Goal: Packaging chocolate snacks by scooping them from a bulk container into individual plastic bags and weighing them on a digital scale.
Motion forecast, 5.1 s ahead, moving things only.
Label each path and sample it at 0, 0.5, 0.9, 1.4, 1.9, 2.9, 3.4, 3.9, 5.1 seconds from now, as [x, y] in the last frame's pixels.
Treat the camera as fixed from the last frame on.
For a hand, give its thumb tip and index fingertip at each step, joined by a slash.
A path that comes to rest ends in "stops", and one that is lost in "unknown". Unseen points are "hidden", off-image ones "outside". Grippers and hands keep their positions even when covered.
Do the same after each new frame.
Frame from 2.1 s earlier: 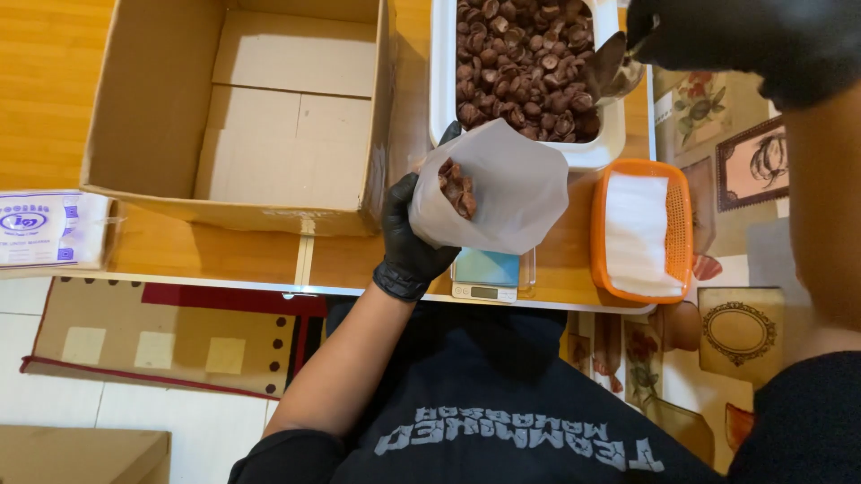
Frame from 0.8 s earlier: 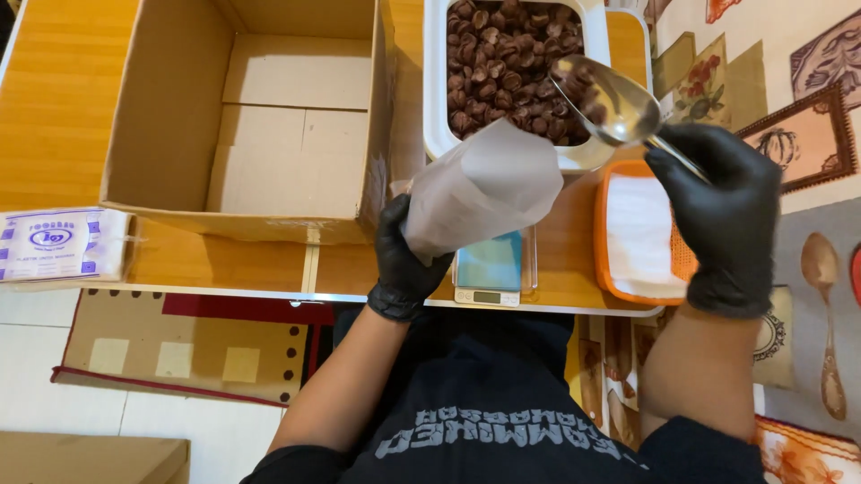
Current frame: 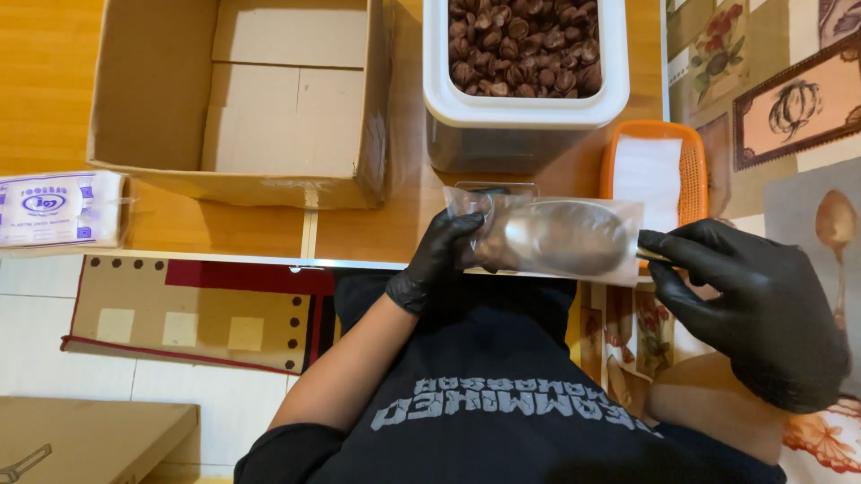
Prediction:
translucent plastic snack bag: [541, 235] [532, 224] [533, 221] [525, 224] [468, 205] [456, 208] stops
metal scoop: [581, 239] [564, 228] [570, 229] [560, 230] [646, 157] hidden hidden [562, 49] [544, 19]
left hand: [479, 217]/[493, 202] [456, 202]/[491, 205] [462, 207]/[480, 201] [465, 215]/[479, 201] [409, 204]/[429, 205] [401, 201]/[423, 201] [401, 199]/[423, 198] [403, 196]/[427, 197] [404, 204]/[426, 200]
right hand: [663, 267]/[649, 243] [644, 244]/[633, 231] [649, 245]/[641, 238] [642, 246]/[634, 236] [701, 193]/[716, 175] unknown

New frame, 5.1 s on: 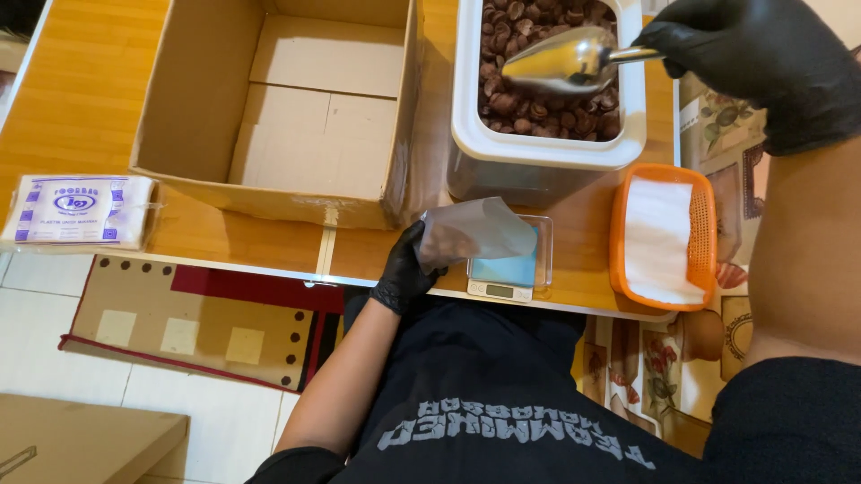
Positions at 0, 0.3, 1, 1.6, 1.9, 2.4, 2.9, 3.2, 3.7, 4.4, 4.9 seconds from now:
metal scoop: [570, 62] [607, 45] [574, 70] [650, 15] [654, 37] [649, 61] [643, 71] [623, 68] [614, 80] [589, 77] [585, 67]
right hand: [650, 30]/[656, 58] [691, 14]/[688, 33] [663, 42]/[650, 45] outside/[711, 8] [715, 22]/[716, 21] [705, 37]/[710, 41] [695, 55]/[692, 50] [679, 43]/[670, 55] [657, 97]/[658, 78] [628, 130]/[625, 111] [595, 97]/[610, 99]

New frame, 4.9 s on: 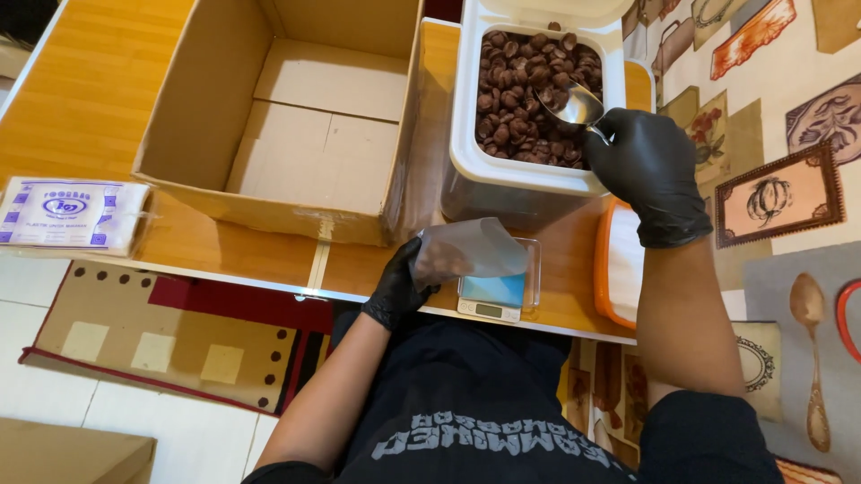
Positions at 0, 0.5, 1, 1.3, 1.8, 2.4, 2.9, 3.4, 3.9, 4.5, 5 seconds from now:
translucent plastic snack bag: [467, 250] [467, 250] [467, 252] [468, 260] [480, 271] [472, 261] [472, 262] [476, 263] [475, 268] [459, 241] [462, 241]
metal scoop: [574, 108] [600, 127] [612, 232] [569, 278] [512, 276] [520, 269] [520, 268] [523, 269] [523, 274] [613, 202] [593, 111]
left hand: [419, 236]/[441, 241] [419, 240]/[440, 240] [419, 239]/[439, 241] [426, 245]/[441, 246] [442, 258]/[452, 249] [421, 245]/[445, 243] [430, 257]/[445, 243] [436, 264]/[451, 245] [436, 263]/[459, 253] [411, 247]/[432, 235] [413, 250]/[433, 241]
right hand: [583, 135]/[596, 137] [618, 165]/[635, 173] [644, 278]/[657, 276] [614, 315]/[620, 302] [560, 301]/[560, 285] [570, 293]/[570, 277] [569, 297]/[571, 277] [573, 294]/[571, 277] [577, 299]/[571, 282] [653, 246]/[671, 232] [635, 123]/[642, 109]

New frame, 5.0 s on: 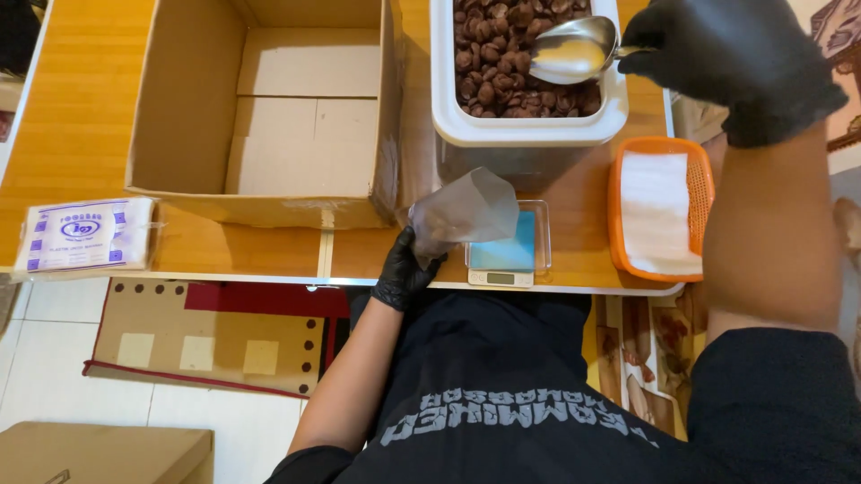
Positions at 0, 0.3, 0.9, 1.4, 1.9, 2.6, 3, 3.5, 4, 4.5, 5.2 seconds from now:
metal scoop: [577, 51] [577, 51] [566, 65] [553, 66] [552, 63] [545, 57] [558, 57] [557, 53] [558, 30] [549, 45] [548, 53]
left hand: [414, 228]/[435, 216] [416, 229]/[436, 214] [417, 225]/[439, 214] [414, 227]/[434, 215] [416, 226]/[436, 214] [412, 225]/[430, 212] [419, 207]/[432, 162] [420, 206]/[433, 163] [418, 209]/[433, 160] [417, 209]/[433, 162] [425, 206]/[433, 163]
right hand: [625, 57]/[631, 40] [650, 47]/[634, 38] [616, 69]/[609, 58] [595, 78]/[599, 66] [592, 75]/[599, 69] [625, 78]/[600, 87] [611, 60]/[605, 55] [607, 64]/[615, 75] [636, 35]/[610, 34] [584, 59]/[590, 49] [580, 71]/[588, 58]

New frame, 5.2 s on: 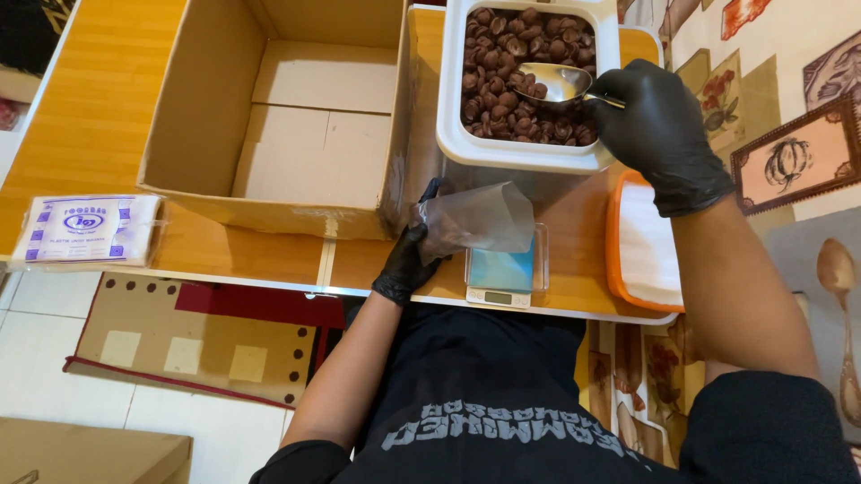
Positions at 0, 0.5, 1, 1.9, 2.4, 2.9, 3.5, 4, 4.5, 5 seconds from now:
metal scoop: [557, 85] [557, 83] [557, 82] [550, 221] [512, 229] [507, 228] [492, 230] [509, 205] [602, 98] [585, 113]
left hand: [430, 222]/[440, 181] [429, 221]/[441, 180] [426, 222]/[440, 180] [424, 229]/[442, 222] [436, 242]/[453, 216] [436, 247]/[449, 217] [429, 243]/[444, 216] [426, 243]/[444, 216] [419, 239]/[439, 212] [416, 231]/[437, 192]
right hand: [586, 104]/[594, 92] [585, 103]/[589, 93] [591, 103]/[593, 93] [605, 238]/[597, 223] [563, 232]/[569, 231] [599, 227]/[561, 229] [562, 212]/[542, 223] [546, 204]/[565, 199] [659, 107]/[652, 92] [645, 113]/[640, 99]

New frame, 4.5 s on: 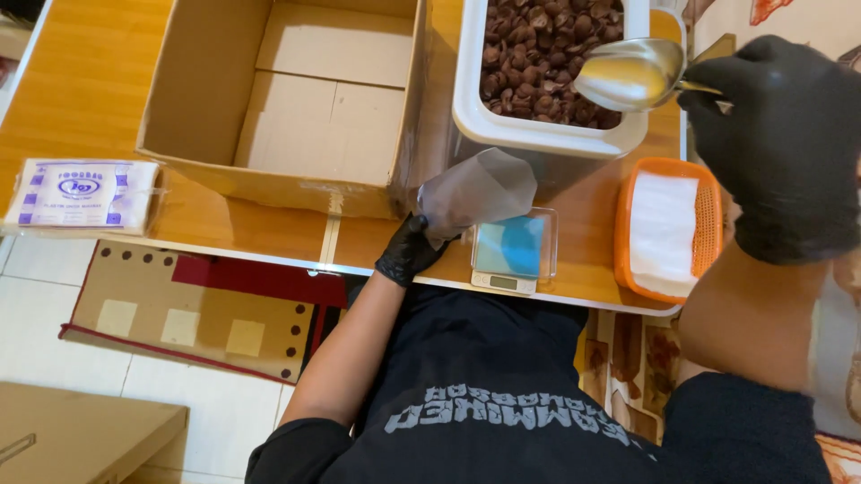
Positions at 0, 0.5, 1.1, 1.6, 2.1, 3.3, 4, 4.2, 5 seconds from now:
translucent plastic snack bag: [475, 194] [476, 191] [477, 191] [477, 191] [477, 187] [491, 206] [484, 192] [486, 194] [511, 213]
metal scoop: [635, 75] [615, 91] [608, 90] [582, 72] [626, 100] [585, 218] [616, 62] [598, 87] [602, 86]
left hand: [428, 218]/[449, 192] [427, 210]/[450, 170] [432, 213]/[450, 170] [435, 209]/[446, 180] [427, 207]/[447, 188] [446, 216]/[460, 185] [435, 213]/[452, 185] [435, 211]/[451, 184] [469, 250]/[475, 204]
right hand: [696, 87]/[690, 70] [680, 92]/[675, 78] [657, 92]/[667, 85] [616, 94]/[620, 84] [665, 136]/[676, 126] [629, 244]/[637, 229] [667, 99]/[667, 87] [663, 145]/[633, 111] [572, 228]/[575, 229]

